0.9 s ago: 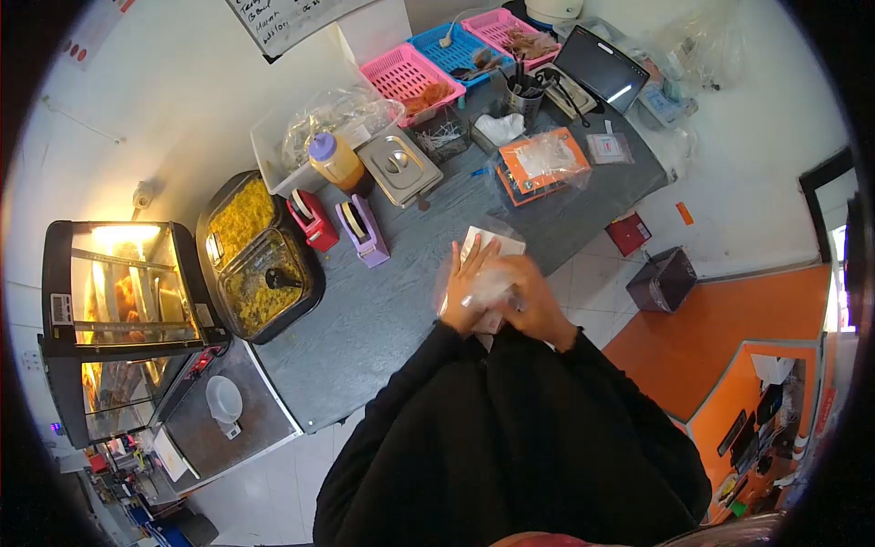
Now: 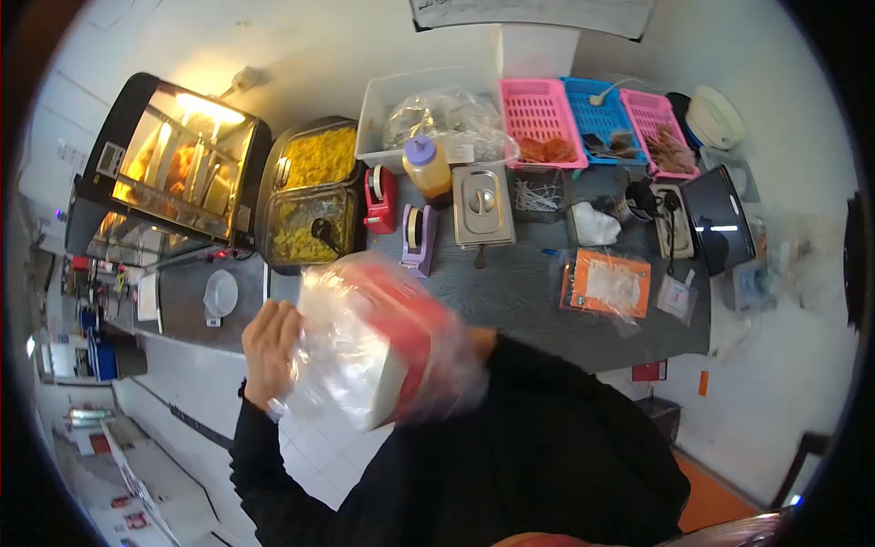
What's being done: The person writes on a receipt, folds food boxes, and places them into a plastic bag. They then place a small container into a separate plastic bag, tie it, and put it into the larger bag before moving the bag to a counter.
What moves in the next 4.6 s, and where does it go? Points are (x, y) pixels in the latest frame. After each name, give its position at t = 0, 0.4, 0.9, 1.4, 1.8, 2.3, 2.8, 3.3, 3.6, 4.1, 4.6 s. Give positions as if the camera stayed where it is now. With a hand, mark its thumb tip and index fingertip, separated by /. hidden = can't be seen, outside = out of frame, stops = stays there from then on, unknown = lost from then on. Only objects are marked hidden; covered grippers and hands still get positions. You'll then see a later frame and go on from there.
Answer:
red and white food box: (390, 342) (357, 351) (356, 344) (339, 348) (346, 354) (344, 354) (345, 352) (346, 353) (350, 350) (357, 357) (446, 446)
clear plastic bag: (369, 342) (342, 354) (357, 348) (353, 367) (344, 352) (344, 349) (345, 351) (344, 352) (347, 349) (363, 360) (435, 450)
orange food box in plastic bag: (606, 286) (606, 286) (606, 286) (606, 286) (606, 286) (606, 286) (606, 286) (606, 286) (606, 286) (599, 280) (603, 430)
left hand: (316, 344)/(299, 320) (318, 357)/(335, 369) (355, 360)/(355, 353) (344, 371)/(344, 353) (338, 349)/(340, 350) (345, 342)/(342, 342) (353, 359)/(349, 354) (355, 358)/(351, 351) (355, 350)/(347, 346) (343, 369)/(338, 359) (428, 443)/(431, 435)
right hand: (417, 351)/(406, 347) (537, 190)/(537, 191) (541, 168)/(546, 169) (350, 347)/(348, 343) (355, 357)/(348, 353) (340, 366)/(337, 362) (365, 349)/(365, 347) (364, 351)/(357, 348) (367, 344)/(362, 342) (620, 285)/(625, 271) (627, 480)/(634, 472)

